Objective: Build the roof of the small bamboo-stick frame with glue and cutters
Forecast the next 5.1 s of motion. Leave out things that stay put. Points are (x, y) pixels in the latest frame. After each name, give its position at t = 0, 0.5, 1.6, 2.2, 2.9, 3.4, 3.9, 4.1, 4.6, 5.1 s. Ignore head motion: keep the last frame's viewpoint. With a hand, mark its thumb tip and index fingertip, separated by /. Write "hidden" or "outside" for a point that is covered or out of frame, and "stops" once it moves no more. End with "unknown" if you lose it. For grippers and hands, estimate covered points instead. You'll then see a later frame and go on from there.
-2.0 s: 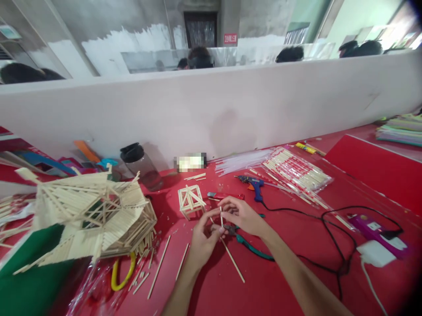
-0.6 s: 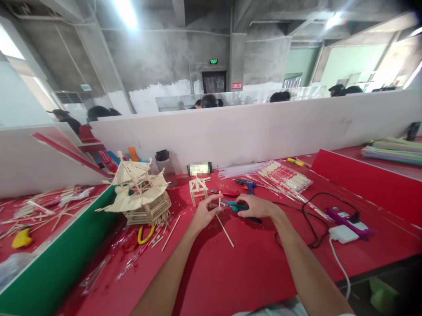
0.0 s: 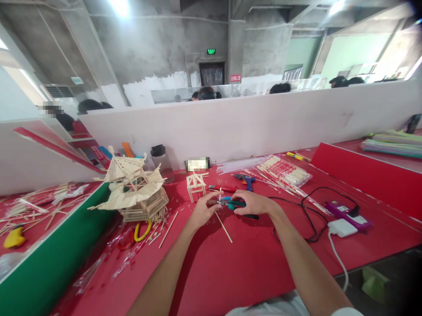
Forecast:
green-handled cutting pliers: (234, 205) (233, 205) (229, 204) (228, 203) (227, 203) (222, 202) (223, 204) (220, 205) (217, 212) (219, 210)
short bamboo stick: (220, 196) (219, 195) (216, 197) (215, 197) (216, 196) (210, 194) (212, 195) (211, 198) (209, 205) (209, 203)
left hand: (222, 206)/(223, 193) (220, 206)/(222, 193) (217, 205)/(220, 193) (217, 206)/(219, 194) (216, 206)/(220, 193) (211, 204)/(215, 191) (212, 198)/(214, 190) (211, 199)/(214, 200) (207, 202)/(207, 207) (207, 202)/(207, 207)
right hand: (236, 212)/(231, 204) (234, 213)/(230, 205) (231, 210)/(225, 203) (230, 209)/(225, 203) (230, 209)/(224, 203) (224, 205)/(218, 201) (222, 209)/(222, 204) (218, 212)/(220, 204) (215, 217)/(219, 211) (215, 216)/(219, 209)

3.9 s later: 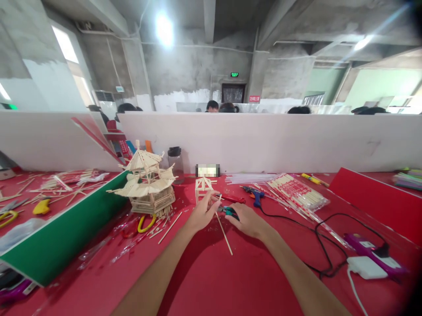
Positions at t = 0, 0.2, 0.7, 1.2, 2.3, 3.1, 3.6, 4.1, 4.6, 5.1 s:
green-handled cutting pliers: (228, 212) (225, 213) (220, 219) (222, 217) (220, 215) (235, 222) (242, 228) stops
short bamboo stick: (219, 199) (217, 202) (213, 209) (214, 208) (212, 207) (212, 205) (215, 211) (216, 213) (214, 212) hidden
left hand: (218, 203)/(221, 195) (217, 203)/(219, 205) (212, 206)/(212, 211) (213, 206)/(211, 212) (212, 204)/(211, 209) (214, 202)/(215, 200) (219, 211)/(217, 210) (220, 214)/(217, 216) (217, 213)/(216, 214) (211, 214)/(213, 210)
right hand: (226, 216)/(227, 212) (222, 218)/(225, 212) (218, 224)/(222, 219) (218, 223)/(223, 217) (215, 219)/(221, 212) (232, 223)/(237, 213) (239, 208)/(237, 207) (238, 206)/(238, 210) (234, 210)/(235, 211) (234, 210)/(239, 213)

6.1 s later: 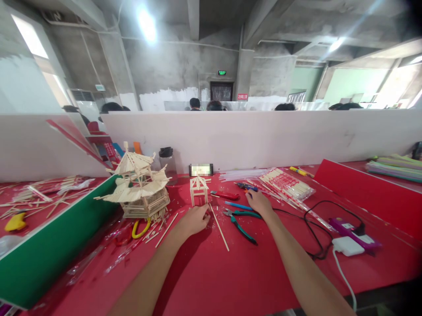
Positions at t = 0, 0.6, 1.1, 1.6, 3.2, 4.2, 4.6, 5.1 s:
blue hot glue gun: (249, 188) (245, 173) (234, 187) (230, 191) (226, 193) (225, 192) (224, 193) (227, 191)
left hand: (210, 216)/(211, 214) (192, 191)/(188, 179) (196, 192)/(194, 180) (199, 194)/(196, 187) unknown
right hand: (247, 193)/(248, 195) (242, 187)/(247, 180) (231, 193)/(233, 200) (227, 194)/(228, 197) (223, 196)/(225, 197) (222, 195)/(224, 196) (222, 196)/(224, 198) (225, 194)/(225, 202)

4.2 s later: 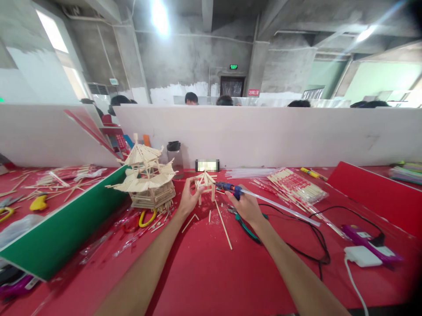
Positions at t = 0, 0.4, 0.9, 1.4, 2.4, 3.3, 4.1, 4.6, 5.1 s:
blue hot glue gun: (231, 189) (230, 190) (233, 188) (241, 184) (256, 181) (252, 189) (250, 193) stops
short bamboo stick: (210, 217) (210, 217) (210, 217) (210, 217) (210, 217) (210, 217) (206, 216) (214, 189) (209, 174)
right hand: (228, 192)/(230, 193) (228, 193)/(230, 194) (231, 191)/(231, 199) (238, 187)/(244, 200) (250, 191)/(254, 195) (251, 191)/(258, 190) (212, 214)/(212, 214) (219, 187)/(217, 188) (213, 175)/(211, 174)

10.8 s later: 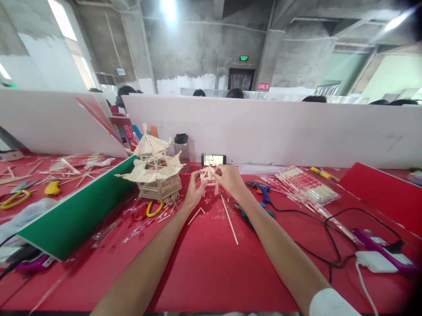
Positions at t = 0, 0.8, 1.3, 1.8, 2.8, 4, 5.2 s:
right hand: (214, 174)/(215, 175) (215, 176)/(216, 173) (215, 175)/(216, 173) (214, 174)/(216, 173) (215, 172)/(216, 174) (213, 175)/(215, 175) (227, 211)/(233, 209)

